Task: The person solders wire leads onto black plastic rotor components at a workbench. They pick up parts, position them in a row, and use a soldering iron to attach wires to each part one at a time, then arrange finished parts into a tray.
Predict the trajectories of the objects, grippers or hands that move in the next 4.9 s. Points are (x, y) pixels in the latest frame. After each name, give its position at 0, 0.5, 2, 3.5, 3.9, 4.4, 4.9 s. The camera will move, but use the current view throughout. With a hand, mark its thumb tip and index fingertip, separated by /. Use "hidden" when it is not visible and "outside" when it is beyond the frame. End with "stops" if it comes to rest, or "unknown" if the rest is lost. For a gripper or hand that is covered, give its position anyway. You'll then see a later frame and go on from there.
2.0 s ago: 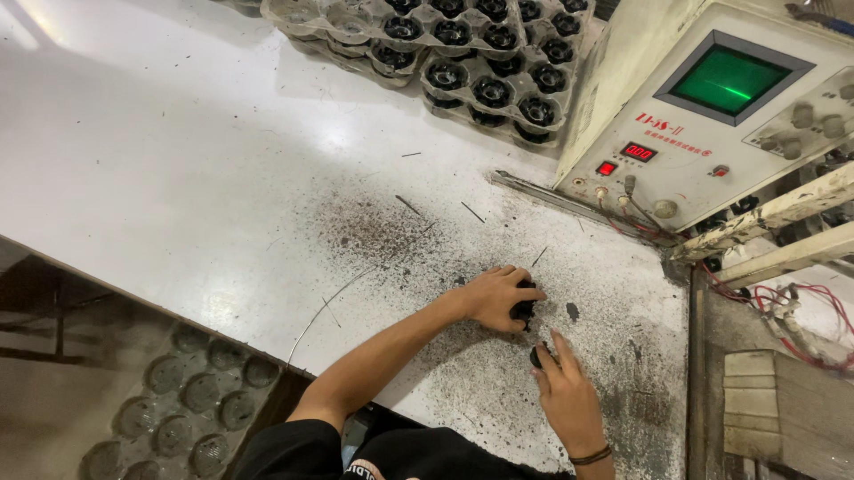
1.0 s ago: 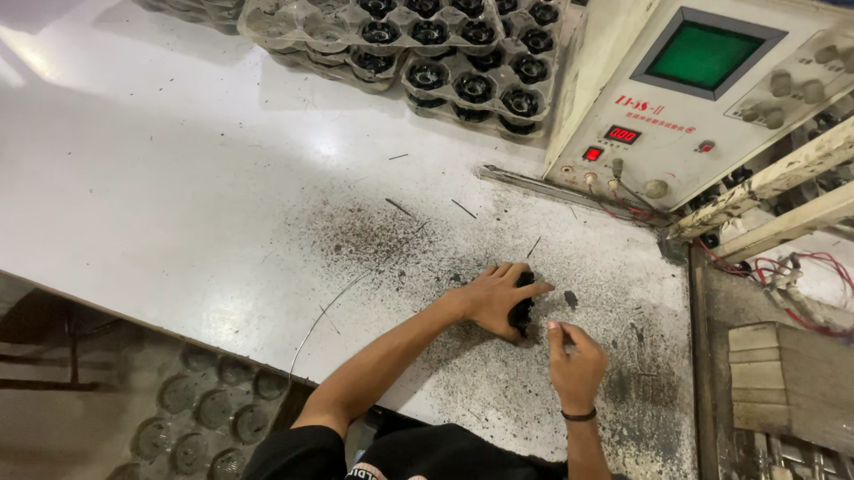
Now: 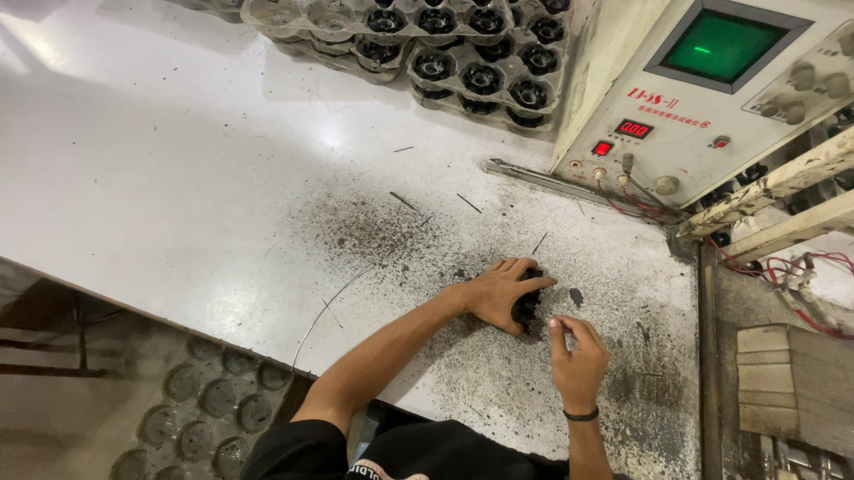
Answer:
black plastic coil: (530, 331) (528, 329) hidden (526, 299) stops
black plastic coil: hidden hidden (428, 249) (541, 339) (521, 314) stops
black plastic coil: hidden hidden (418, 238) (418, 238) (592, 286) (519, 335) (518, 329)
black plastic coil: hidden hidden (602, 272) (602, 272) (602, 272) (602, 272) (575, 302)
left hand: (516, 335)/(553, 281) (515, 336)/(551, 283) (518, 341)/(544, 293) (519, 309)/(554, 260) (518, 309)/(551, 266) (508, 329)/(554, 272) (517, 329)/(539, 292)
right hand: (552, 321)/(556, 317) (552, 321)/(555, 318) (476, 272)/(484, 243) (549, 354)/(547, 342) (551, 306)/(554, 304) (519, 349)/(528, 346) (575, 313)/(577, 312)

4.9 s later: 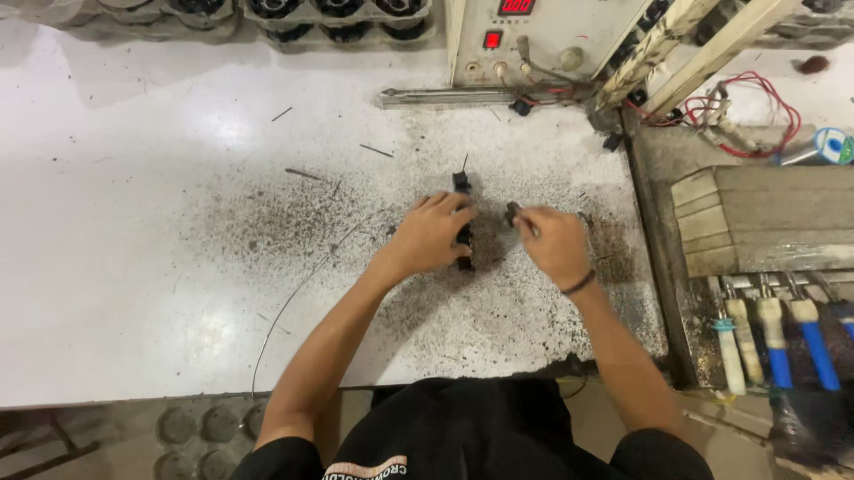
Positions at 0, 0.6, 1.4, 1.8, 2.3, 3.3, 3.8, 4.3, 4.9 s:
blue-handled soldering iron: (810, 331) (810, 331) (810, 331) (810, 331) (810, 331) (810, 331) (843, 328) (819, 405) (548, 292)
thin silver solder wire: (296, 289) (296, 289) (296, 289) (296, 289) (296, 289) (296, 289) (272, 301) hidden hidden
black plastic coil: (512, 213) (465, 281) hidden hidden hidden (468, 279) stops
black plastic coil: (612, 141) (612, 141) (468, 307) (466, 298) stops
black plastic coil: (520, 107) (520, 107) (520, 107) (520, 107) (519, 121) (468, 315) stops
left hand: (466, 260)/(475, 216) (460, 269)/(464, 261) (461, 287)/(464, 278) (459, 290)/(463, 280) (458, 290)/(460, 283) (455, 302)/(458, 294) (334, 222)/(333, 215) (417, 268)/(426, 266) (558, 328)/(567, 323)
right hand: (517, 223)/(518, 221) (553, 166)/(573, 166) (467, 319)/(481, 310) (516, 185)/(517, 183) (507, 122)/(526, 112) (478, 323)/(488, 319) (836, 354)/(853, 339) (794, 414)/(816, 420) (538, 381)/(544, 374)

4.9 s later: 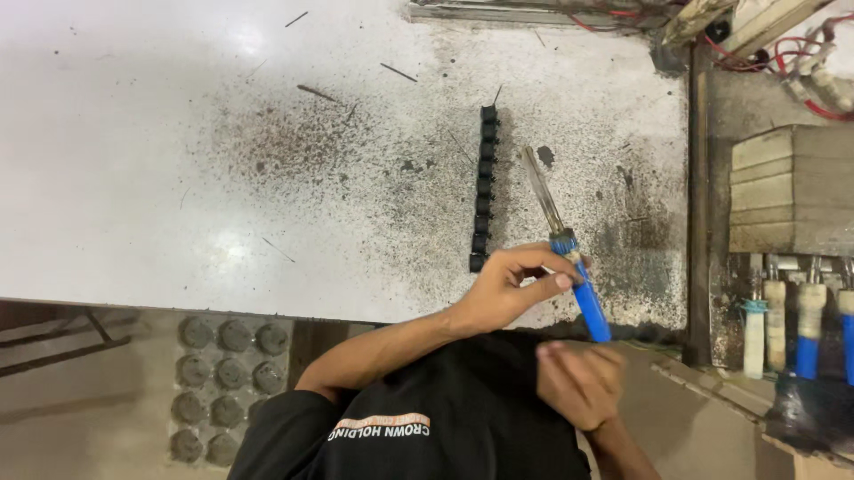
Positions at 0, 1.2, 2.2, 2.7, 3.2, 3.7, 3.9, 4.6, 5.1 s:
blue-handled soldering iron: (566, 249) (550, 341) (555, 321) (547, 320) (546, 318) (569, 297) (562, 300) (544, 291) (573, 276)
thin silver solder wire: hidden (373, 320) (384, 309) (385, 309) (386, 310) (390, 295) (391, 289) (381, 281) (374, 275)
left hand: (569, 288)/(581, 284) (464, 295)/(472, 275) (473, 280)/(480, 259) (479, 275)/(481, 261) (481, 276)/(482, 265) (459, 261)/(469, 237) (474, 257)/(480, 230) (486, 258)/(490, 246) (478, 223)/(480, 208)
right hand: (539, 338)/(546, 333) (545, 351)/(555, 330) (553, 332)/(566, 312) (546, 330)/(558, 310) (543, 328)/(557, 306) (582, 305)/(582, 288) (572, 306)/(578, 290) (549, 294)/(559, 278) (586, 281)/(588, 264)

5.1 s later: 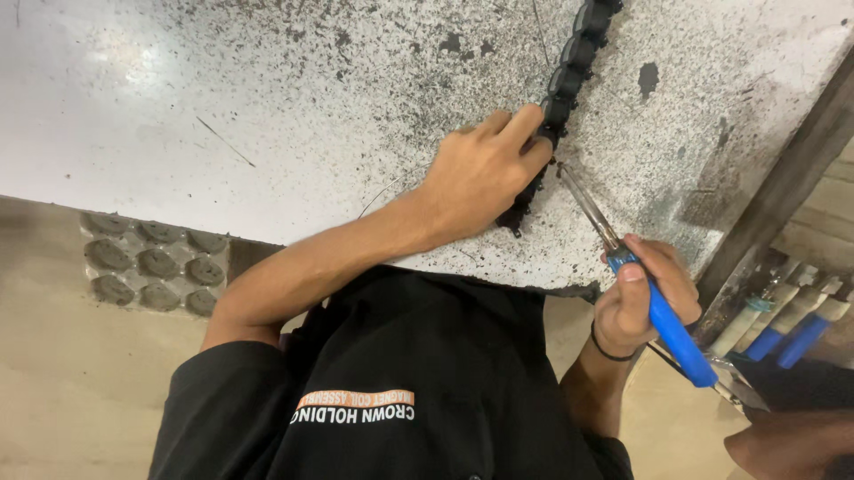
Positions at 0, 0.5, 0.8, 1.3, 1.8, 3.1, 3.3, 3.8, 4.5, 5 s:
blue-handled soldering iron: (630, 272) (618, 264) (657, 249) (647, 231) (672, 225) (689, 198) (687, 182) (695, 163) (718, 135) (717, 125)
thin silver solder wire: (371, 203) hidden hidden hidden hidden (393, 226) (390, 224) (396, 228) (405, 240) (410, 238)
left hand: (528, 163)/(541, 146) (532, 172)/(537, 161) (540, 142)/(560, 116) (538, 139)/(544, 132) (557, 131)/(588, 109) (557, 1)/outside (554, 52)/(569, 40) (567, 77)/(577, 68) (571, 38)/(585, 26) (570, 43)/(582, 32)
right hand: (633, 269)/(636, 244) (614, 252)/(625, 231) (664, 247)/(660, 217) (648, 227)/(649, 200) (682, 220)/(675, 194) (699, 194)/(703, 165) (691, 180)/(696, 153) (689, 152)/(694, 134) (720, 128)/(725, 104) (704, 114)/(717, 86)

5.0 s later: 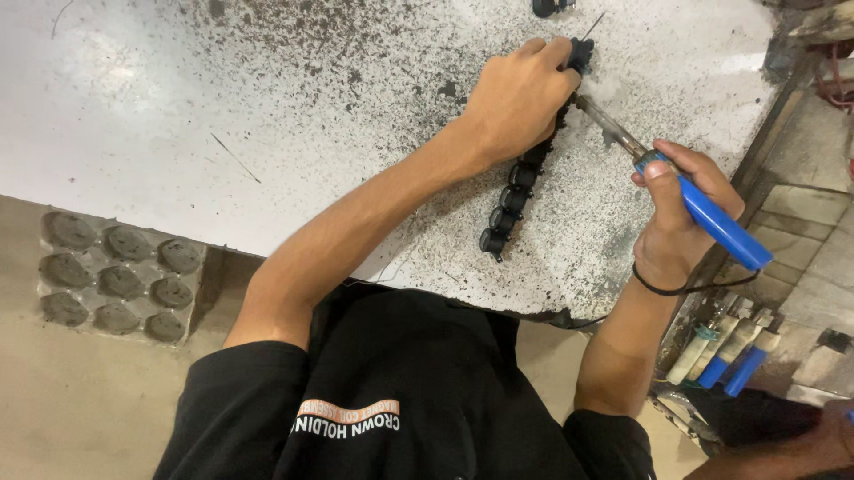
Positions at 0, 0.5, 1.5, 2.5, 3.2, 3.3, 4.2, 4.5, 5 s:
blue-handled soldering iron: (666, 176) (688, 179) (683, 149) (696, 159) (694, 163) (696, 163) (672, 160) (690, 123) (694, 111)
thin silver solder wire: (394, 264) (407, 255) (424, 216) (402, 165) (402, 165) (402, 165) (402, 165) (410, 186) (425, 186)
black plastic coil: (548, 7) (548, 7) (548, 7) (548, 7) (572, 4) (576, 5) (582, 20) (587, 21) (591, 20)
left hand: (546, 100)/(556, 93) (567, 91)/(579, 74) (558, 66)/(576, 58) unknown
right hand: (655, 166)/(664, 145) (685, 163)/(686, 143) (674, 133)/(678, 115) (718, 153)/(708, 130) (718, 158)/(704, 137) (719, 157)/(704, 137) (677, 145)/(679, 129) (682, 108)/(685, 93) (687, 93)/(688, 80)

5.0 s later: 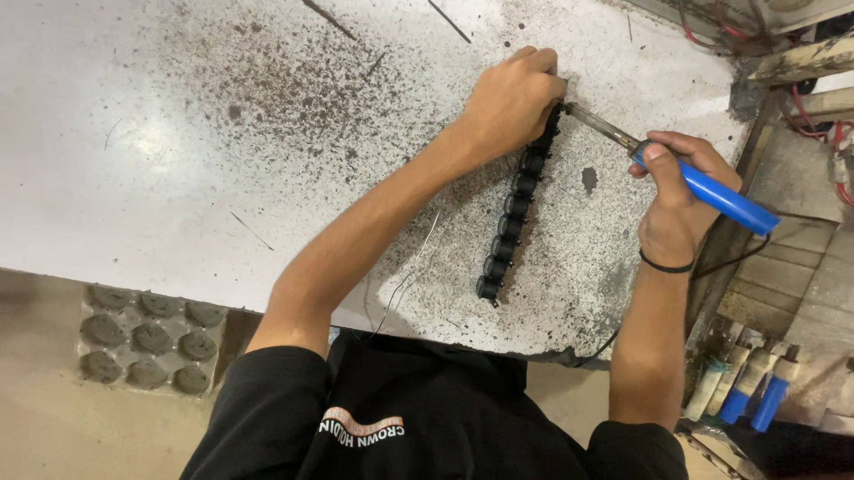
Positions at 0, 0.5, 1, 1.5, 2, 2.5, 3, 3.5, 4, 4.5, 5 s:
blue-handled soldering iron: (663, 161) (660, 161) (651, 201) (640, 188) (644, 176) (652, 178) (621, 171) (622, 169) (623, 169) (632, 170) (624, 169)
thin silver solder wire: (427, 237) (441, 229) (402, 221) (398, 223) (401, 236) (400, 249) (395, 244) (394, 245) (395, 247) (405, 239) (403, 239)
left hand: (546, 95)/(547, 97) (550, 85)/(552, 82) (571, 51)/(570, 46) (529, 81)/(548, 77) (531, 94)/(537, 95) (539, 78)/(546, 75) (532, 96)/(539, 90) stops
right hand: (654, 147)/(654, 135) (653, 144)/(655, 135) (707, 211)/(651, 171) (638, 176)/(639, 162) (636, 159)/(637, 149) (678, 173)/(657, 146) (621, 172)/(621, 147) (623, 170)/(621, 146) (626, 169)/(620, 149) (630, 172)/(628, 148) (627, 171)/(627, 147)

